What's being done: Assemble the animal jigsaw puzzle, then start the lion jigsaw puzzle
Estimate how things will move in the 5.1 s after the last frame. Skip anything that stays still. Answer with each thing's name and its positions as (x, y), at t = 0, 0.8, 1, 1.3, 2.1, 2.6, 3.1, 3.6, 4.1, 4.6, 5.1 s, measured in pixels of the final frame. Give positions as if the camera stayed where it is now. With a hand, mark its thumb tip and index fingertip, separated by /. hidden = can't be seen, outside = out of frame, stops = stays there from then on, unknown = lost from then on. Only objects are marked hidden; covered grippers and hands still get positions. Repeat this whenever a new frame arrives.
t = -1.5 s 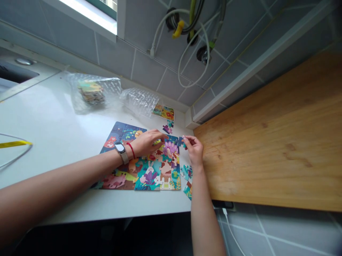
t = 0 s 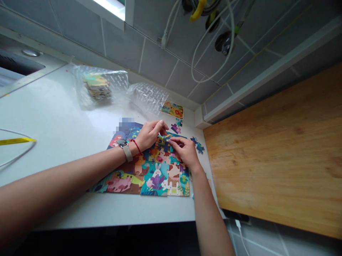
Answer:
blue puzzle piece with yellow marks: (167, 137) (175, 136) (170, 139) (170, 139) (170, 139) (171, 139) (173, 138) stops
left hand: (166, 120)/(168, 132) (171, 130)/(171, 134) (168, 125)/(170, 129) (169, 125)/(170, 130) (169, 125)/(171, 130) (170, 124)/(171, 130) (180, 130)/(180, 130) (169, 155)/(173, 140) (168, 154)/(172, 141) (172, 136)/(173, 134) (169, 178)/(184, 149)
right hand: (170, 141)/(169, 141) (180, 138)/(177, 137) (170, 148)/(170, 141) (170, 148)/(167, 141) (168, 148)/(166, 140) (166, 148)/(165, 141) (215, 136)/(198, 133) (213, 133)/(192, 133) (206, 130)/(194, 135) (208, 131)/(195, 136) (210, 131)/(195, 137)

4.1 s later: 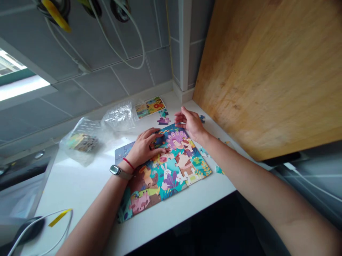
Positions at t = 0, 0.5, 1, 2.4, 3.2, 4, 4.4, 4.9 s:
left hand: (166, 150)/(164, 136) (150, 136)/(157, 130) (180, 170)/(176, 135) (127, 123)/(130, 120) (143, 157)/(144, 137) (127, 145)/(129, 131) (104, 125)/(106, 138) (117, 132)/(119, 136)
right hand: (180, 102)/(176, 116) (183, 101)/(178, 116) (184, 101)/(178, 116) (185, 100)/(179, 115) (193, 99)/(188, 110) (182, 122)/(183, 114) (165, 127)/(166, 120) (162, 123)/(163, 114)

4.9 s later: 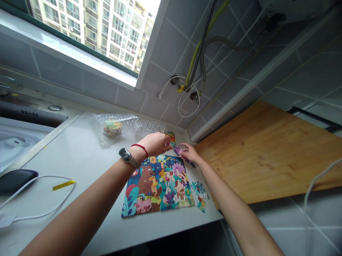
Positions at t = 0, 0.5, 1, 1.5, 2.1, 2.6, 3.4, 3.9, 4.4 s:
purple puzzle piece: (178, 151) (183, 162) (188, 175) (187, 176) (183, 174) (182, 174) hidden hidden (181, 173)
left hand: (172, 147)/(166, 148) (172, 157)/(169, 154) (172, 160)/(169, 156) (173, 162)/(170, 158) (173, 163)/(170, 159) (174, 167)/(172, 162) (185, 186)/(185, 181) (183, 185)/(185, 181) (179, 201)/(181, 199)

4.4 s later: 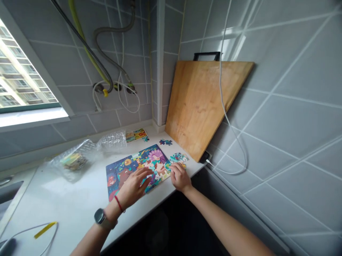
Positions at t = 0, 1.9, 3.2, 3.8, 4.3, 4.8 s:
teal puzzle piece: (146, 139) (146, 139) (147, 137) (136, 156) (134, 157) (134, 158)
left hand: (151, 178)/(155, 176) (107, 213)/(108, 213) (105, 167)/(109, 168) (124, 165)/(127, 162) (132, 163)/(129, 162) (130, 163)/(131, 160)
right hand: (173, 171)/(167, 168) (177, 158)/(175, 151) (145, 141)/(145, 136) (136, 153)/(135, 152) (134, 155)/(139, 155) (137, 146)/(139, 154)

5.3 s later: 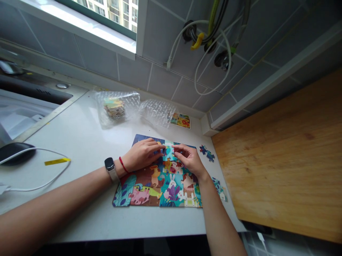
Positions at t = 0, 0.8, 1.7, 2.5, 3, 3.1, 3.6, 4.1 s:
teal puzzle piece: (169, 151) (175, 155) (175, 155) (177, 163) stops
right hand: (174, 153)/(171, 147) (179, 148)/(178, 149) (168, 160)/(173, 151) (179, 164)/(181, 163) (176, 164)/(183, 163) (176, 164)/(183, 163) (177, 164)/(178, 163) (177, 170)/(182, 165)

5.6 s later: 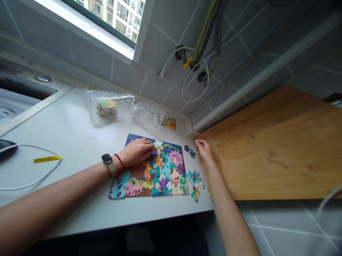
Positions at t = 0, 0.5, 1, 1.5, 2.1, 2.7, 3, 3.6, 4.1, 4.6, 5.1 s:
dark blue puzzle piece: (187, 149) (187, 148) (186, 146) (163, 156) (157, 154) (166, 157) (161, 161) (156, 160) stops
blue and teal puzzle piece: (192, 154) (192, 154) (192, 154) (192, 154) (192, 154) (192, 154) (192, 154) (192, 154) (192, 154) (193, 153) (188, 147)
left hand: (154, 151)/(154, 152) (154, 151)/(154, 152) (152, 150)/(154, 151) (153, 150)/(154, 151) (153, 151)/(155, 152) (152, 151)/(154, 152) (153, 151)/(154, 152) (153, 151)/(154, 152) (153, 150)/(154, 152) (153, 151)/(154, 152) (147, 140)/(149, 140)
right hand: (194, 140)/(195, 141) (185, 152)/(188, 145) (186, 145)/(188, 142) (165, 159)/(163, 155) (160, 159)/(159, 152) (167, 154)/(171, 153) (163, 158)/(167, 157) (157, 161)/(165, 164) (189, 152)/(192, 152) (188, 158)/(191, 153) (187, 152)/(186, 144)

